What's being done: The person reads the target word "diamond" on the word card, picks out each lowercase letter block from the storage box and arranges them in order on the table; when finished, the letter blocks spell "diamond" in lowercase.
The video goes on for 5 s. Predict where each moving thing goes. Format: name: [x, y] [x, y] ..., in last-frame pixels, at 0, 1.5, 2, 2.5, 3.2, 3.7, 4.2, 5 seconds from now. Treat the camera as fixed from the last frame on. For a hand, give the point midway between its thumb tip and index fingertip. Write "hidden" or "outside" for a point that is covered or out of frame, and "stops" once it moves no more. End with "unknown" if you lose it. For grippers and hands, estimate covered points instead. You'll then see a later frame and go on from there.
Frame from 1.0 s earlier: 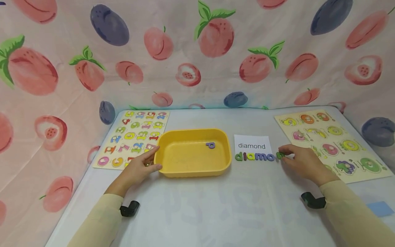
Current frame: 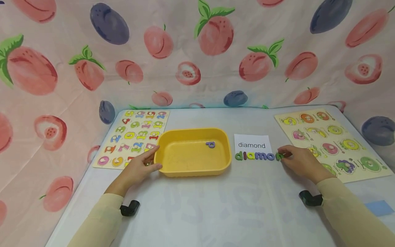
purple letter d block: [210, 144] [210, 144] [210, 144] [210, 144] [208, 144] [208, 144] [205, 146] [200, 148]
right hand: [279, 156] [255, 145] [228, 145] [209, 144] [205, 145] [205, 145] [204, 146] [198, 149]

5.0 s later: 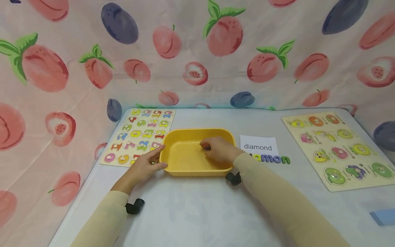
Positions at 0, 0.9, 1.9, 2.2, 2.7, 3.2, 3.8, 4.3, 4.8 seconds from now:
purple letter d block: [206, 148] [203, 151] [202, 154] [203, 154] [201, 151] [217, 144] [259, 142] [279, 147] [293, 152]
right hand: [204, 149] [204, 149] [202, 152] [202, 153] [201, 150] [218, 143] [259, 142] [279, 147] [292, 152]

